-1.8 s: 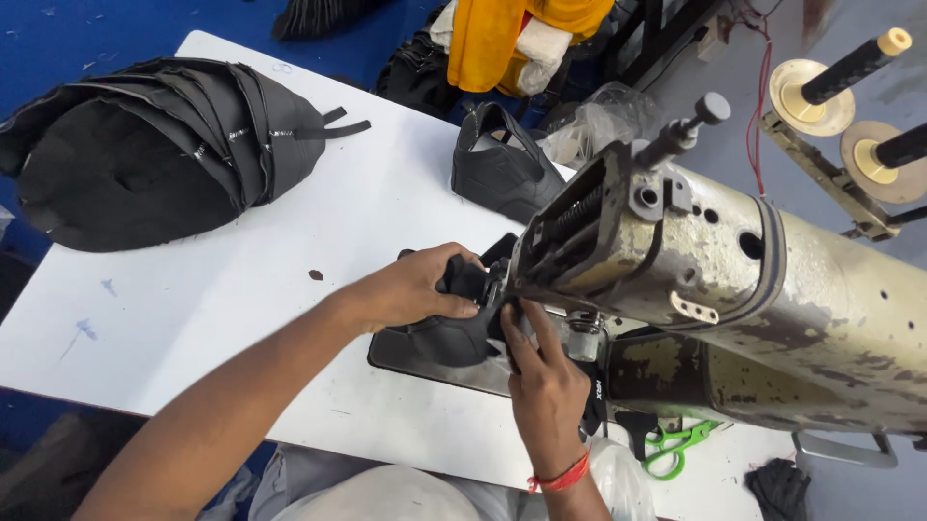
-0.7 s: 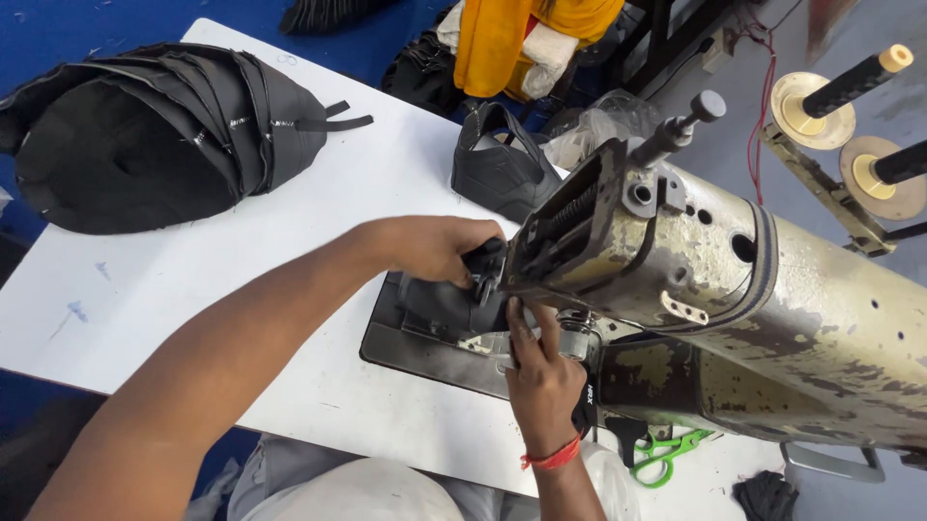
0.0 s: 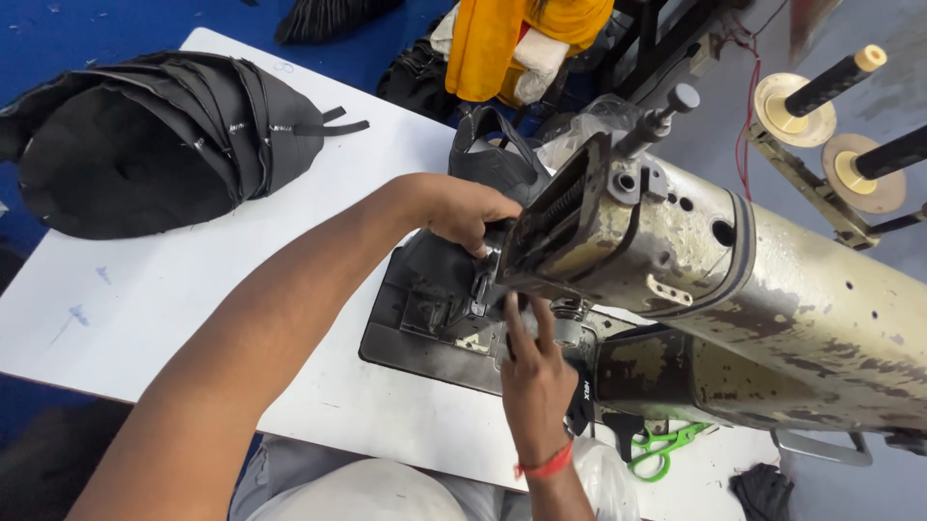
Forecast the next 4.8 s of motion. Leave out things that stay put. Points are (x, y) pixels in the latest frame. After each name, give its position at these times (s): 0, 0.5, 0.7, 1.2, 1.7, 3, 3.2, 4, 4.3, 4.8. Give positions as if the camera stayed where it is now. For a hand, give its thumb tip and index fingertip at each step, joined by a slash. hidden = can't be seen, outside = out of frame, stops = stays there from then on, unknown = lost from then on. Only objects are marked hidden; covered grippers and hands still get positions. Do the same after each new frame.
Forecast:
black shoe upper with pull strap: hidden hidden hidden hidden hidden hidden hidden hidden (102, 331) (79, 256)
stack of black shoe uppers: (159, 145) (159, 145) (159, 145) (159, 145) (159, 145) (176, 190) (163, 212) (198, 330) (137, 316) (119, 245)
black HRX logo patch: hidden hidden hidden hidden (551, 416) (484, 411) (469, 418) (472, 448) (471, 426) (465, 419)
green-handled thread snips: hidden (473, 444) (473, 442) (529, 412) (581, 385) (512, 428) (500, 429) (506, 448) (504, 439) (495, 433)
left hand: (483, 260)/(511, 242) (507, 217)/(497, 207) (489, 193)/(484, 205) (348, 295)/(349, 306) (42, 234)/(28, 232) (238, 121)/(184, 88) (226, 132)/(167, 96) (196, 264)/(131, 237) (248, 309)/(200, 284) (186, 221)/(190, 244)
right hand: (513, 346)/(509, 298) (468, 451)/(469, 416) (469, 448)/(470, 414) (525, 403)/(520, 389) (568, 388)/(576, 372) (490, 408)/(487, 426) (478, 414)/(478, 427) (481, 440)/(480, 446) (478, 432)/(480, 429) (469, 425)/(472, 422)

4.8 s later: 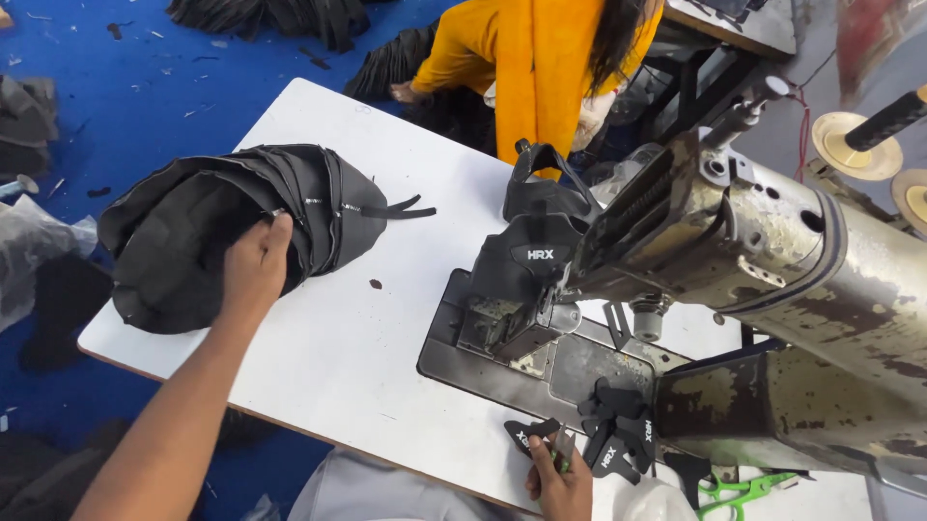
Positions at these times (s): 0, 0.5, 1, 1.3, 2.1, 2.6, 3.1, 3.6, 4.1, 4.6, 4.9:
black shoe upper with pull strap: (196, 246) (112, 257) (507, 455) (548, 425) (542, 420) (541, 424) (543, 434) (541, 439) (540, 430) stops
black HRX logo patch: (529, 434) (537, 436) (560, 455) (581, 472) (540, 464) (540, 465) (543, 460) (543, 466) (544, 452) stops
green-handled thread snips: (561, 450) (567, 461) (632, 516) (644, 482) (611, 467) (611, 469) (646, 482) (616, 451) (617, 434) stops
left hand: (287, 220)/(283, 244) (220, 238)/(211, 267) (484, 456)/(486, 433) (532, 432)/(518, 386) (540, 424)/(536, 407) (544, 431)/(530, 420) (548, 426)/(534, 418) (550, 430)/(532, 427) (552, 417)/(534, 415) (552, 413)/(542, 412) (550, 412)/(540, 408)
right hand: (534, 440)/(535, 439) (542, 444)/(544, 438) (575, 516)/(582, 520) (596, 472)/(610, 464) (548, 459)/(597, 429) (549, 458)/(596, 435) (601, 449)/(610, 435) (549, 449)/(584, 435) (553, 433)/(583, 424) stops

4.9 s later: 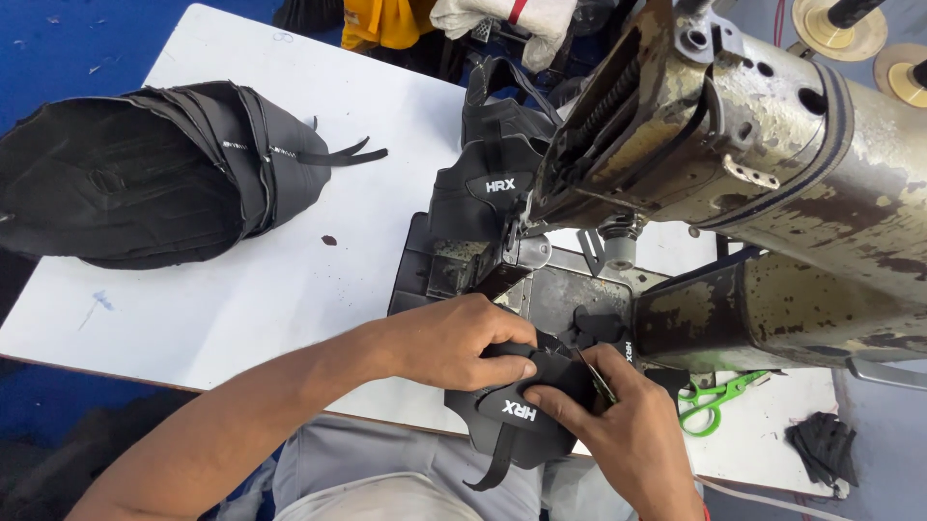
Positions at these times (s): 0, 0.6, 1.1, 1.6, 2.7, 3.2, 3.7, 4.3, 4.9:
black shoe upper with pull strap: (516, 389) (517, 387) (513, 385) (514, 381) (507, 367) (500, 374) (517, 371) (517, 377) (520, 378)
black HRX logo patch: (520, 408) (520, 405) (516, 402) (517, 398) (510, 381) (491, 377) (557, 346) (586, 344) (569, 412)
green-handled thread snips: (601, 382) (600, 380) (598, 380) (602, 383) (594, 365) (562, 403) (605, 384) (637, 379) (666, 448)
left hand: (525, 374)/(515, 370) (519, 378)/(503, 369) (513, 380)/(508, 364) (514, 377)/(510, 361) (509, 361)/(525, 339) (505, 353)/(510, 346) (510, 366)/(520, 327) (500, 365)/(535, 310) (510, 370)/(510, 336)
right hand: (529, 390)/(568, 374) (530, 389)/(571, 370) (527, 386)/(572, 364) (534, 401)/(573, 372) (531, 382)/(568, 351) (501, 396)/(526, 338) (570, 358)/(583, 355) (599, 351)/(610, 362) (601, 415)/(608, 405)

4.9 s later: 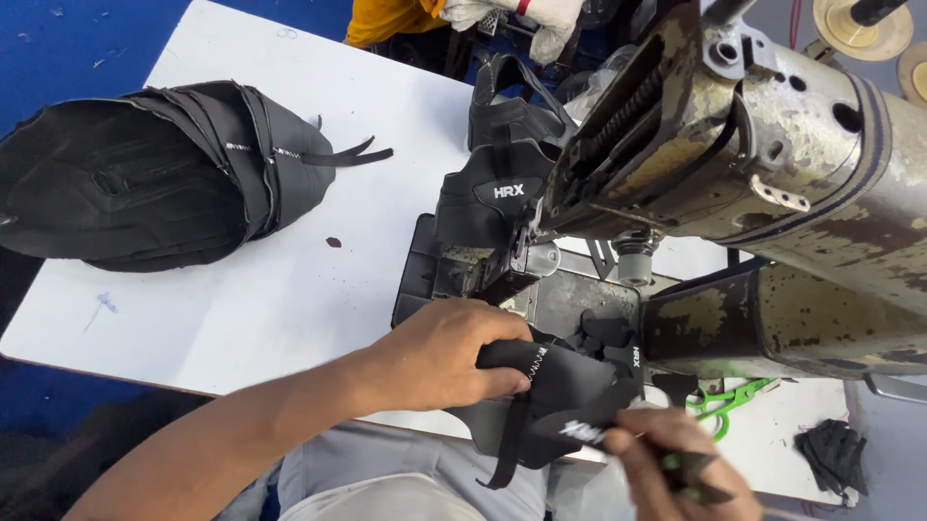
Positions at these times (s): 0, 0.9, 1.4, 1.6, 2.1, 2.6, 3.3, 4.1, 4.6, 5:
black shoe upper with pull strap: (533, 398) (524, 400) (518, 400) (522, 404) (521, 402) (511, 398) (508, 334) (510, 296) (503, 285) (492, 278)
black HRX logo patch: (582, 430) (527, 424) (522, 410) (526, 415) (525, 417) (513, 410) (510, 331) (508, 290) (504, 273) (492, 254)
green-handled thread snips: (684, 470) (614, 426) (648, 437) (619, 412) (617, 399) (604, 393) (592, 313) (591, 262) (580, 263) (572, 263)
left hand: (523, 390)/(522, 353) (529, 393)/(523, 381) (527, 378)/(520, 363) (529, 384)/(522, 369) (529, 387)/(514, 374) (517, 373)/(506, 368) (510, 294)/(498, 299) (505, 252)/(496, 265) (490, 255)/(499, 244) (487, 232)/(498, 224)
right hand: (615, 433)/(623, 424) (548, 424)/(567, 427) (599, 397)/(601, 389) (542, 416)/(570, 352) (539, 409)/(569, 371) (532, 407)/(572, 380) (528, 329)/(563, 283) (535, 285)/(553, 251) (539, 284)/(547, 265) (526, 290)/(535, 255)

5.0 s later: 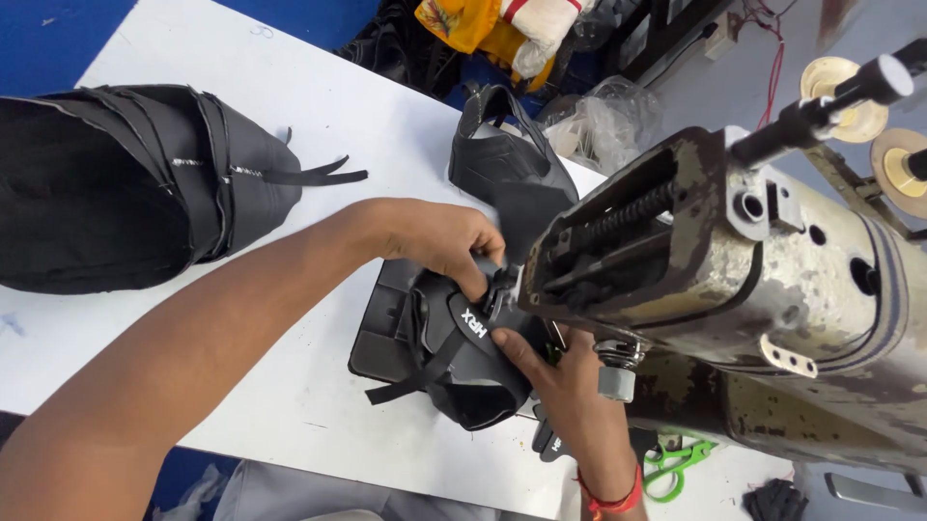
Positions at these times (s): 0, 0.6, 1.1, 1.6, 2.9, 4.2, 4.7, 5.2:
black shoe upper with HRX logo: (533, 217) (533, 217) (533, 217) (533, 217) (533, 217) (439, 233) (388, 298) (359, 298)
black shoe upper with pull strap: (472, 347) (480, 345) (482, 345) (480, 337) (478, 348) (479, 345) (473, 384) (473, 384)
black HRX logo patch: (475, 321) (472, 318) (476, 312) (488, 289) (475, 298) (474, 332) (493, 356) (493, 356)
green-handled thread snips: (558, 339) (558, 343) (560, 350) (549, 350) (550, 382) hidden (624, 422) (580, 467)
left hand: (472, 301)/(484, 289) (491, 338)/(482, 284) (483, 325)/(471, 258) (485, 312)/(502, 250) (479, 312)/(470, 278) (453, 334)/(453, 329) (397, 258)/(386, 257) (403, 379)/(393, 377)
right hand: (507, 362)/(520, 324) (501, 341)/(524, 330) (531, 336)/(538, 320) (529, 329)/(547, 334) (524, 359)/(535, 334) (543, 310)/(553, 305) (657, 414)/(598, 418) (550, 463)/(585, 445)

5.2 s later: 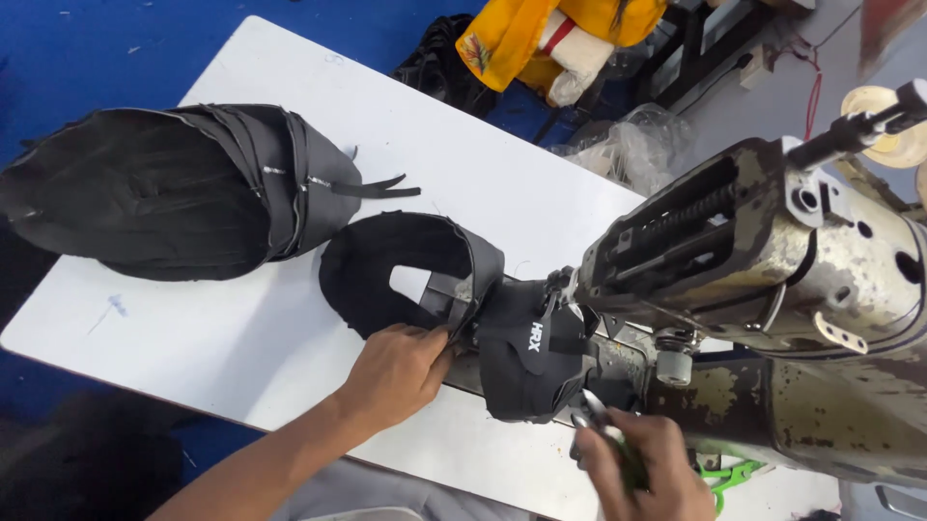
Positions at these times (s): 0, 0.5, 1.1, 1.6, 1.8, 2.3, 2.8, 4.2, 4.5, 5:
black shoe upper with HRX logo: (411, 278) (391, 295) (464, 118) hidden hidden hidden hidden hidden hidden hidden
black shoe upper with pull strap: (532, 352) (532, 352) (532, 352) (538, 351) (533, 344) (522, 337) stops
black HRX logo patch: (536, 337) (536, 337) (536, 337) (538, 337) (527, 322) (520, 314) (520, 308) (529, 308) (533, 316) (532, 318)
green-handled thread snips: (614, 439) (486, 326) (662, 399) (634, 372) (627, 355) (619, 366) (598, 363) (602, 342) stops
left hand: (448, 354)/(439, 352) (442, 366)/(443, 356) (395, 239)/(358, 161) (534, 371)/(534, 308) (532, 335)/(532, 302) (530, 327)/(525, 301) (520, 317)/(526, 299) (521, 314)/(534, 298) (522, 328)/(533, 295) (518, 328)/(532, 295)
right hand: (586, 434)/(618, 421) (475, 331)/(515, 329) (634, 373)/(626, 366) (607, 354)/(605, 344) (605, 334)/(596, 324) (579, 352)/(570, 337) (544, 355)/(558, 360) (553, 343)/(556, 340) stops

